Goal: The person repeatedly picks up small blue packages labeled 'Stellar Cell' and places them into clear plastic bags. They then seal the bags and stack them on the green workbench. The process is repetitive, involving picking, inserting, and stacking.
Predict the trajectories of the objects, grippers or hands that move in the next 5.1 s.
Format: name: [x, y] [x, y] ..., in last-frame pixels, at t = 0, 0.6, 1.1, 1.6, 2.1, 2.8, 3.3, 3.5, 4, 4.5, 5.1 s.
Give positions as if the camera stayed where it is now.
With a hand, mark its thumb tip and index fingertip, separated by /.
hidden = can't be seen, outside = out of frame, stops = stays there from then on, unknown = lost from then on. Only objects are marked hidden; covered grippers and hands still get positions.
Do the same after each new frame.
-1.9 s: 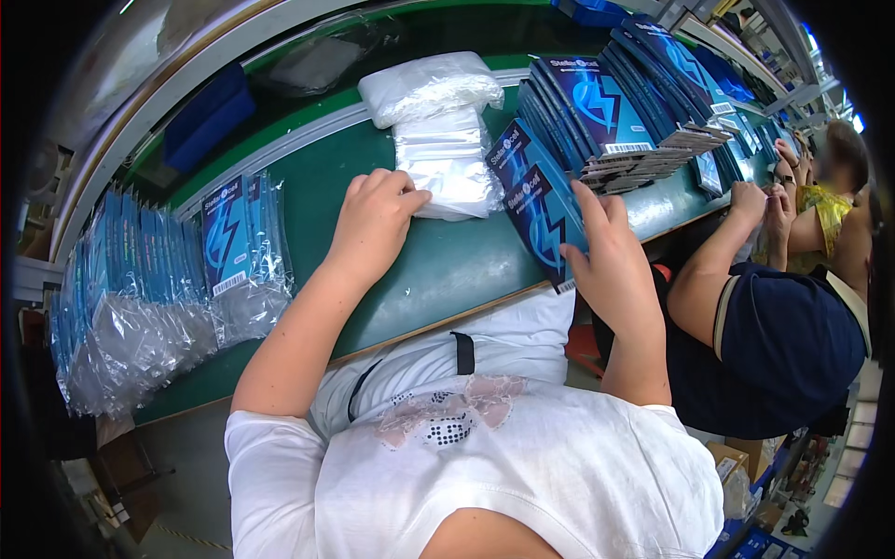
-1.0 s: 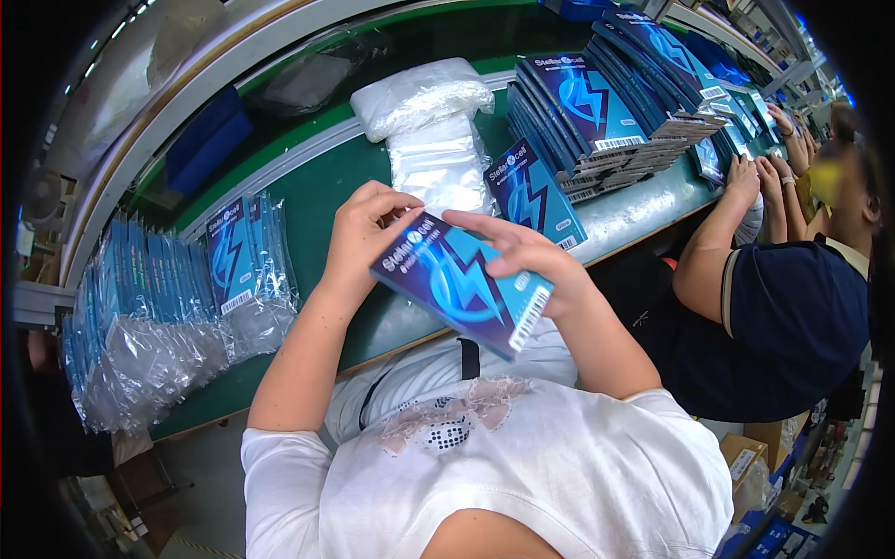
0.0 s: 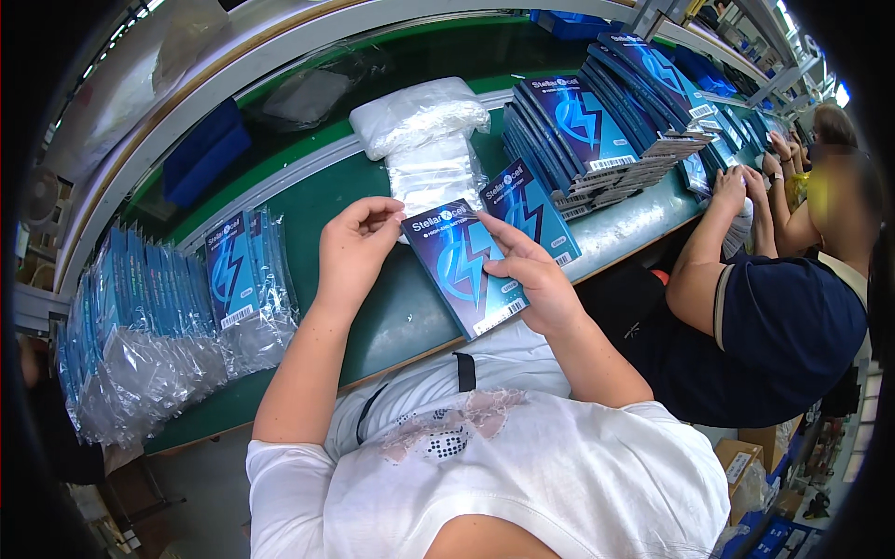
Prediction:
blue Stellar Cell package: [466, 268] [459, 251] [402, 250] [470, 255] [206, 219] [232, 259] stops
blue Stellar Cell package: [531, 212] [531, 212] [531, 212] [531, 212] [531, 212] [531, 212] [531, 212] [531, 212] [542, 238] [458, 274] [446, 230]
clear plastic bag: [434, 184] [440, 190] [380, 219] [451, 267] [205, 222] [242, 285] stops
left hand: [399, 219]/[397, 205] [424, 250]/[424, 233] [387, 240]/[386, 215] [362, 270]/[436, 275] [230, 262]/[193, 217] [212, 240]/[225, 243] [201, 254]/[189, 252] [327, 269]/[316, 230] [415, 234]/[427, 218] [403, 229]/[410, 215] [407, 216]/[403, 209]
right hand: [490, 267]/[473, 221] [477, 250]/[482, 225] [439, 297]/[451, 238] [425, 321]/[405, 309] [426, 386]/[388, 367] [228, 245]/[266, 221] [366, 254]/[388, 191] [568, 228]/[606, 205] [566, 252]/[559, 216] [474, 253]/[444, 222] [464, 228]/[477, 245]

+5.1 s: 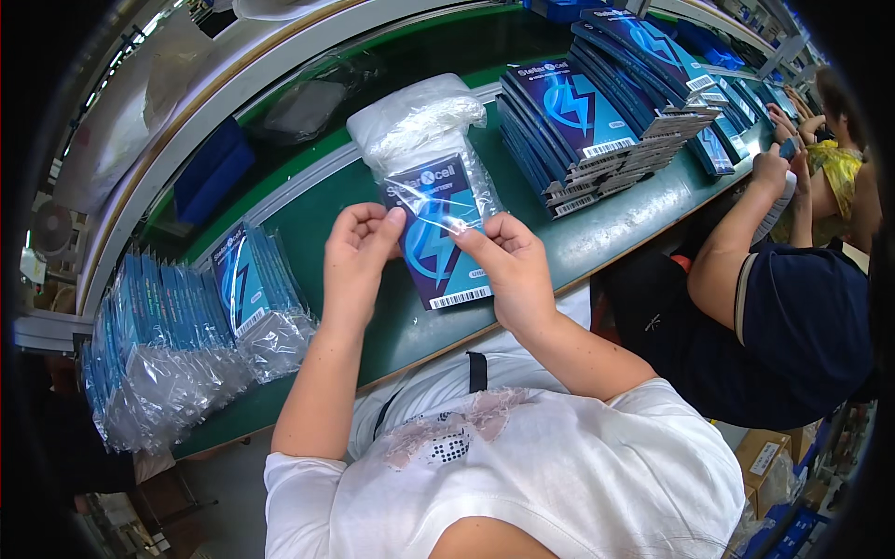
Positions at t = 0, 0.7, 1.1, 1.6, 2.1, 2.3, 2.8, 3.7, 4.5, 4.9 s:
blue Stellar Cell package: [442, 232] [515, 268] [314, 233] [234, 279] [246, 280] [236, 280] stops
blue Stellar Cell package: [573, 106] [573, 106] [573, 106] [573, 106] [573, 106] [573, 106] [526, 100] [478, 276] [397, 173] [435, 258]
clear plastic bag: [434, 189] [453, 298] [311, 267] [252, 303] [263, 303] [252, 305] stops
clear plastic bag: hidden [434, 199] [434, 199] [434, 199] [434, 199] [434, 199] [439, 198] [435, 192] [414, 200] [422, 272]
left hand: [403, 221]/[400, 214] [390, 263]/[449, 274] [301, 298]/[282, 242] [238, 255]/[197, 254] [257, 231]/[214, 234] [288, 218]/[241, 187] [425, 245]/[438, 233] [415, 244]/[415, 232] [420, 273]/[451, 255] [365, 272]/[408, 258]
right hand: [459, 229]/[475, 245] [456, 270]/[425, 259] [416, 388]/[377, 351] [440, 314]/[419, 297] [506, 181]/[487, 158] [541, 53]/[563, 21] [525, 134]/[525, 52] [482, 246]/[479, 231] [458, 257]/[435, 206] [378, 402]/[362, 390]

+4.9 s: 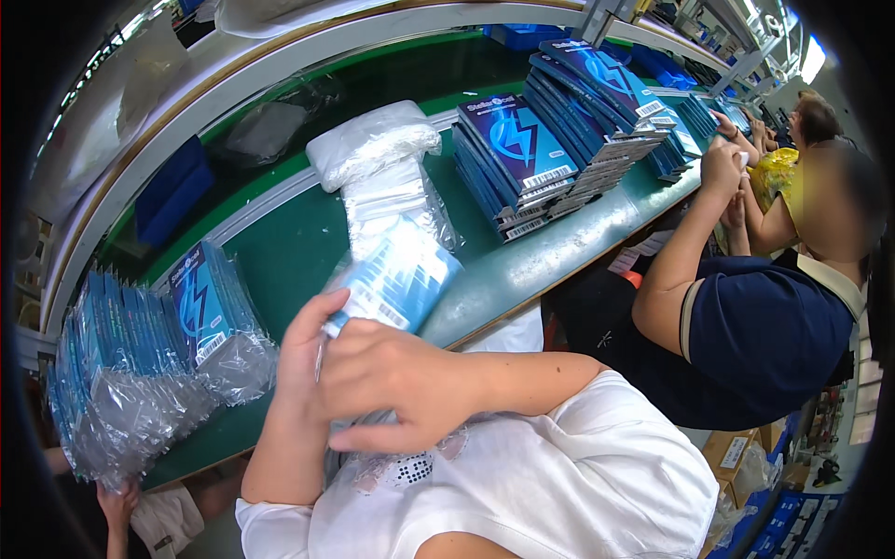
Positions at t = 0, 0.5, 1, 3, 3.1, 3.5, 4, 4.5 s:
blue Stellar Cell package: [396, 282] [189, 298] [190, 299] [190, 299] [190, 299] [190, 299] hidden hidden
blue Stellar Cell package: [517, 143] [517, 143] [499, 135] [387, 297] [355, 279] [437, 279] [156, 247] [191, 278]
blue Stellar Cell package: hidden hidden hidden [508, 155] [508, 155] [508, 155] [508, 155] [483, 138]
clear plastic bag: [383, 296] [206, 318] [206, 324] [206, 324] [206, 324] [206, 324] hidden hidden
clear plastic bag: [392, 203] [392, 203] [391, 223] [362, 241] [309, 232] [427, 299] [160, 267] [206, 309]
left hand: [326, 297]/[366, 283] [215, 309]/[195, 283] [370, 276]/[382, 261] [360, 275]/[363, 259] [330, 271]/[338, 251] [370, 303]/[422, 305] [186, 278]/[130, 248] [223, 280]/[157, 255]
right hand: [346, 425]/[330, 413] [433, 261]/[418, 246] [481, 153]/[496, 109] [401, 290]/[402, 283] [383, 330]/[387, 254] [451, 284]/[435, 287] [378, 384]/[353, 370] [458, 136]/[483, 106]

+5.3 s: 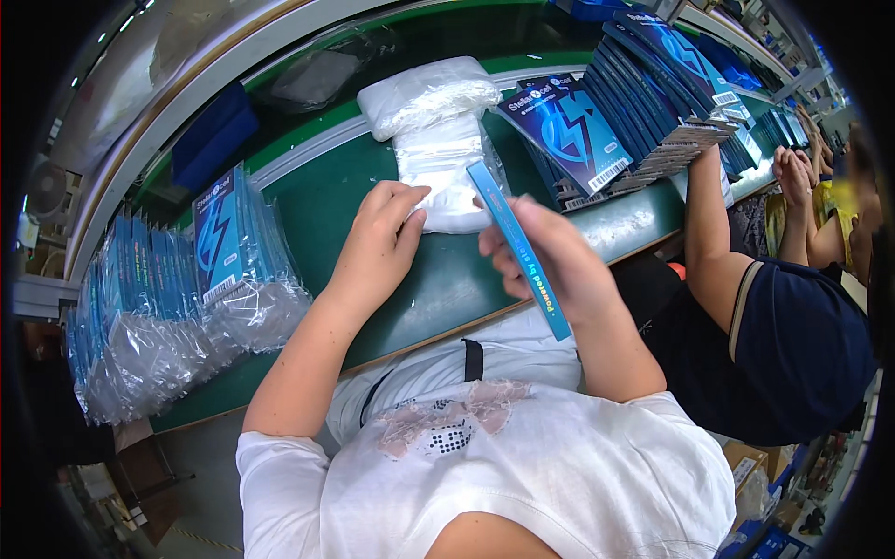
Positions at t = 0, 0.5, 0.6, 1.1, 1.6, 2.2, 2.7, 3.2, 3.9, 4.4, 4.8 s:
blue Stellar Cell package: [520, 252] [465, 268] [475, 268] [447, 239] [418, 155] [174, 185] [218, 230] [218, 226] [204, 239] stops
clear plastic bag: [445, 176] [447, 164] [447, 165] [439, 179] [425, 183] [179, 210] [220, 258] [232, 250] [218, 272] [227, 287] [227, 287]
short stack of bagged blue packages: [250, 261] [250, 261] [250, 261] [250, 261] [250, 261] [250, 261] [250, 261] [249, 256] [231, 280] [235, 291] [235, 291]
left hand: [421, 215]/[428, 196] [412, 215]/[415, 201] [406, 211]/[410, 203] [413, 215]/[406, 201] [426, 273]/[466, 252] [217, 195]/[153, 161] [198, 195]/[190, 209] [185, 222]/[222, 213] [194, 209]/[227, 200] [189, 263]/[239, 242] [236, 370]/[238, 350]
right hand: [525, 201]/[481, 201] [474, 241]/[450, 212] [483, 240]/[464, 211] [467, 230]/[481, 246] [493, 219]/[456, 204] [397, 357]/[365, 326] [329, 251]/[332, 208] [245, 174]/[242, 205] [248, 202]/[239, 234] [351, 187]/[343, 215] [360, 248]/[352, 240]

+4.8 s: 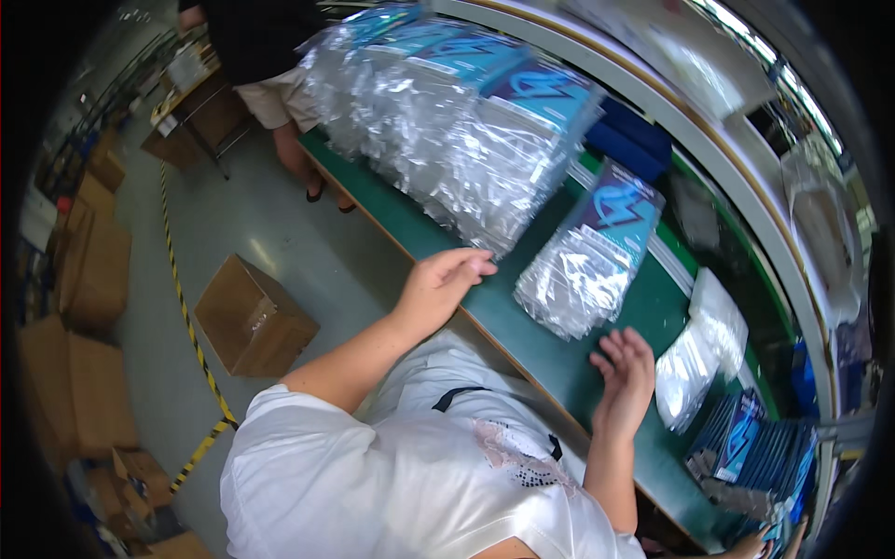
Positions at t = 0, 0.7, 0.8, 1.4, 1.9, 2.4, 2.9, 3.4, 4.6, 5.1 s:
tall stack of bagged blue packages: [343, 63] [343, 63] [343, 63] [343, 63] [343, 63] [362, 65] [357, 65] [351, 68] [333, 55] [333, 55]
wide bunch of bagged blue packages: [468, 133] [468, 133] [468, 133] [468, 133] [468, 133] [468, 133] [468, 133] [468, 133] [463, 125] [445, 114]
left hand: [474, 258]/[485, 249] [413, 140]/[416, 129] [421, 141]/[427, 131] [417, 144]/[419, 133] [368, 145]/[318, 122] [390, 138]/[357, 109] [375, 132]/[351, 106] [368, 129]/[343, 106] [382, 126]/[401, 122] [396, 126]/[400, 123]
right hand: [633, 348]/[626, 332] [524, 298]/[532, 265] [527, 299]/[537, 265] [509, 235]/[526, 217] [511, 243]/[523, 235] [510, 242]/[520, 237] [508, 250]/[530, 230] [507, 247]/[518, 236] [575, 228]/[547, 216] [532, 204]/[518, 194]

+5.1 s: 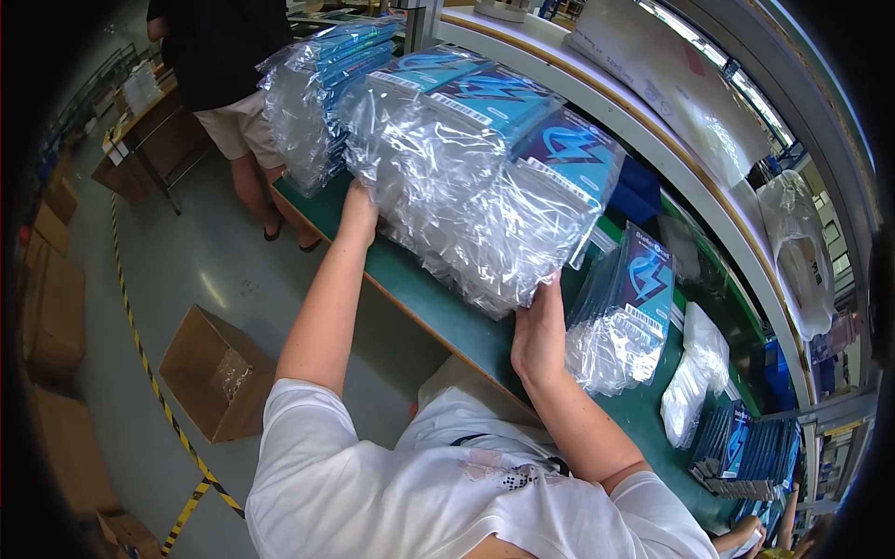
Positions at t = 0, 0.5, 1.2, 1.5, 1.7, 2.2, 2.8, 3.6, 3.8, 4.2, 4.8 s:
blue Stellar Cell package: [647, 277] [647, 277] [647, 277] [647, 277] [638, 275] [587, 231] [668, 279] stops
blue Stellar Cell package: [736, 444] [736, 444] [736, 444] [736, 444] [736, 444] [736, 444] [735, 430] [667, 456] [665, 463] [677, 457] [647, 459]
clear plastic bag: [633, 314] [633, 314] [633, 314] [633, 314] [621, 301] [562, 256] [623, 295] stops
short stack of bagged blue packages: [620, 316] [620, 316] [620, 316] [620, 316] [613, 308] [563, 273] [608, 298] stops
wide bunch of bagged blue packages: [475, 175] [452, 163] [492, 167] stops
left hand: [390, 172]/[389, 167] [356, 160]/[358, 150] [315, 231]/[315, 217] [528, 255]/[531, 259] [602, 217]/[605, 267] [565, 189]/[575, 211] [668, 410]/[685, 406] [663, 408]/[675, 407] [653, 401]/[667, 394] [658, 396]/[668, 395] [652, 398]/[657, 395]
right hand: [559, 272]/[533, 254] [527, 252]/[504, 233] [519, 480]/[489, 435] [693, 343]/[651, 332] [670, 277]/[616, 271] [615, 227]/[588, 251] [715, 435]/[743, 420] [677, 448]/[665, 417] [677, 454]/[667, 425] [685, 446]/[677, 417] [653, 447]/[655, 417]

